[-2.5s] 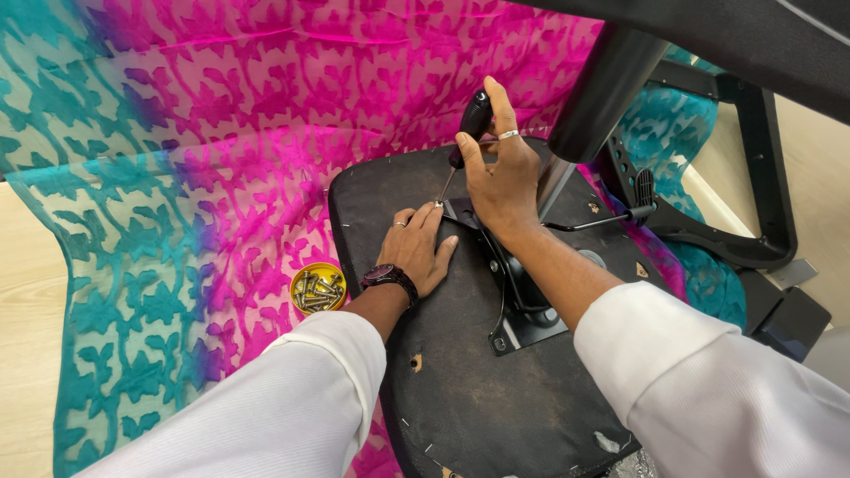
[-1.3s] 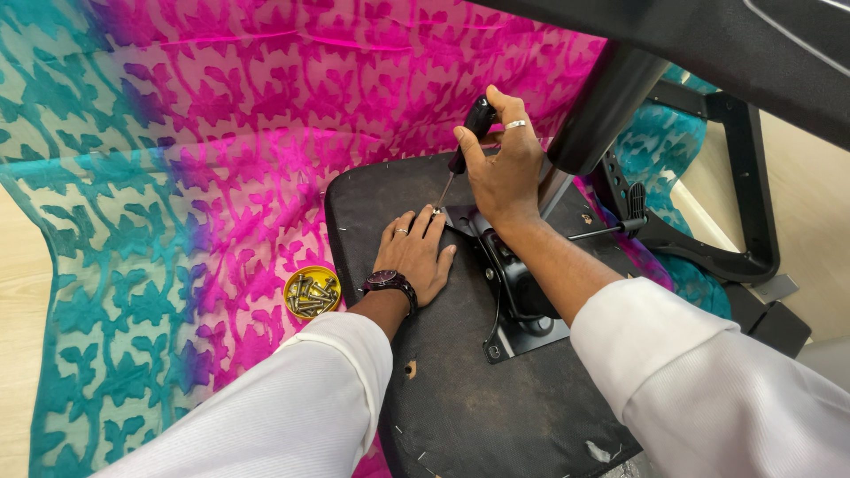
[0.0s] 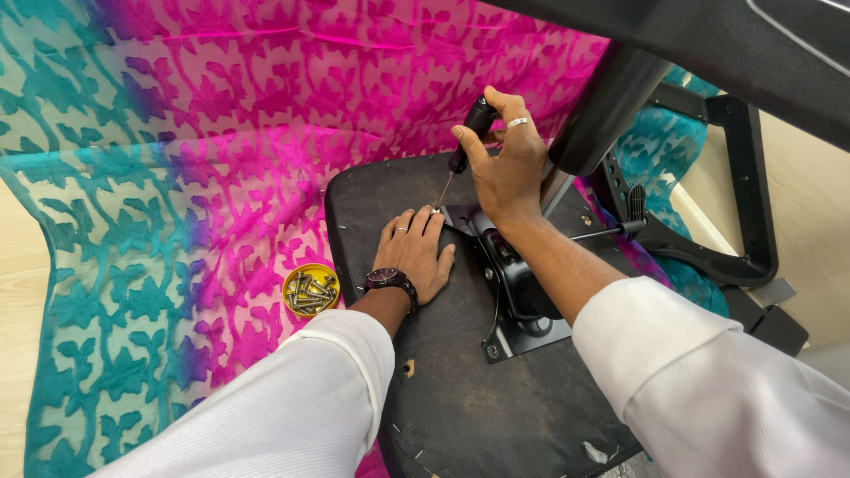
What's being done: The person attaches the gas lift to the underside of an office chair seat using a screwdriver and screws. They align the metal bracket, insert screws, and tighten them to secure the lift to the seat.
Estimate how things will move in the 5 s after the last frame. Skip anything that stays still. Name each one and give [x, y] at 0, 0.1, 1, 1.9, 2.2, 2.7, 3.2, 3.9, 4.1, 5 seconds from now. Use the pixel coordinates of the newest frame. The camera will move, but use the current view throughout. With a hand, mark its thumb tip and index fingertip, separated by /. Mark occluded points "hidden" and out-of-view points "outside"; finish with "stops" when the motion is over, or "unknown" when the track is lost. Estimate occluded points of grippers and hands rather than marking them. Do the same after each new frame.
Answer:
right hand: [458, 126]/[485, 92] [462, 126]/[486, 90] [462, 142]/[496, 95] [464, 159]/[500, 103] [463, 155]/[500, 105] [476, 140]/[504, 103] [471, 140]/[499, 100] [461, 138]/[494, 95] stops

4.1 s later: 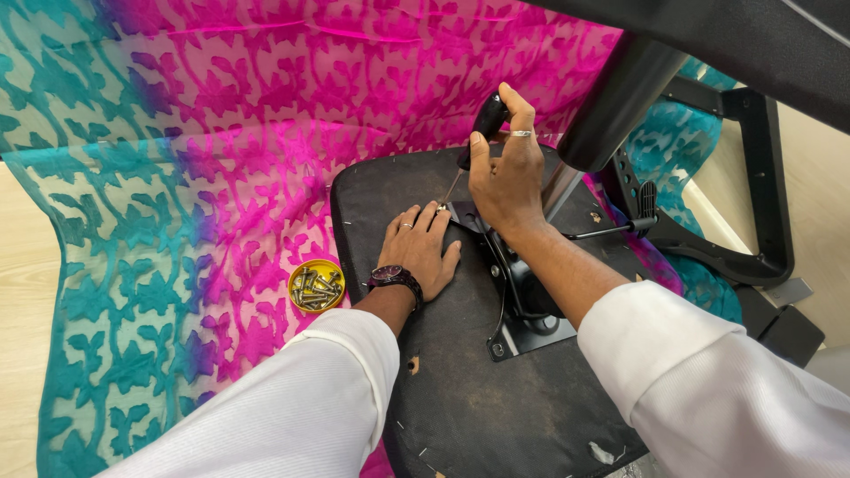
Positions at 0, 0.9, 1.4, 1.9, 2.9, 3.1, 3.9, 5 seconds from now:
left hand: [456, 245]/[443, 210] [455, 245]/[443, 210] [455, 245]/[443, 208] [455, 244]/[443, 210] [455, 244]/[442, 207] [454, 244]/[442, 207] [472, 282]/[449, 226] [459, 309]/[440, 240]

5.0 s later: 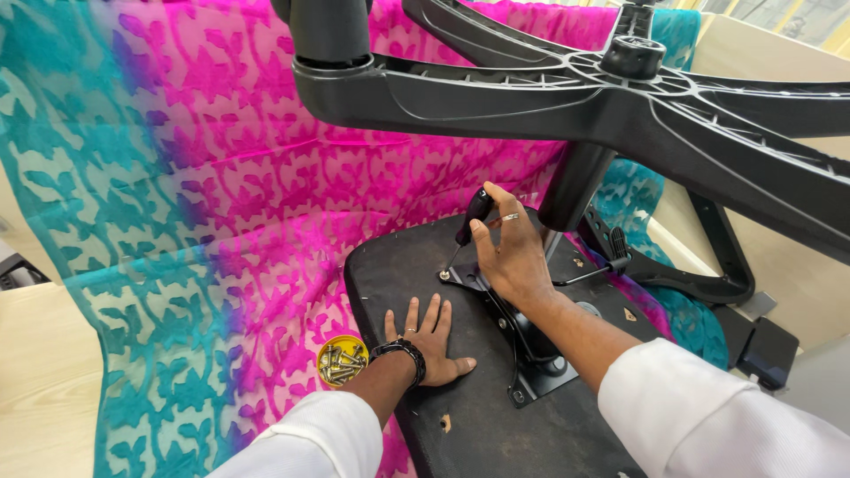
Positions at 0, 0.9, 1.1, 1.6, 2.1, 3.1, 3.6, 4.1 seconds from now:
black-handled screwdriver: [473, 219] [454, 221] [455, 217] [463, 211] [467, 218] [466, 214] [465, 219] [462, 220]
left hand: [473, 364]/[446, 303] [476, 361]/[446, 302] [474, 360]/[445, 300] [477, 365]/[447, 297] [480, 370]/[448, 299] [476, 375]/[448, 299] [480, 381]/[446, 303] [480, 371]/[452, 278]
right hand: [473, 223]/[488, 183] [453, 216]/[459, 183] [456, 213]/[464, 181] [462, 209]/[475, 175] [463, 230]/[481, 181] [464, 227]/[479, 180] [467, 226]/[479, 183] [456, 227]/[474, 184]

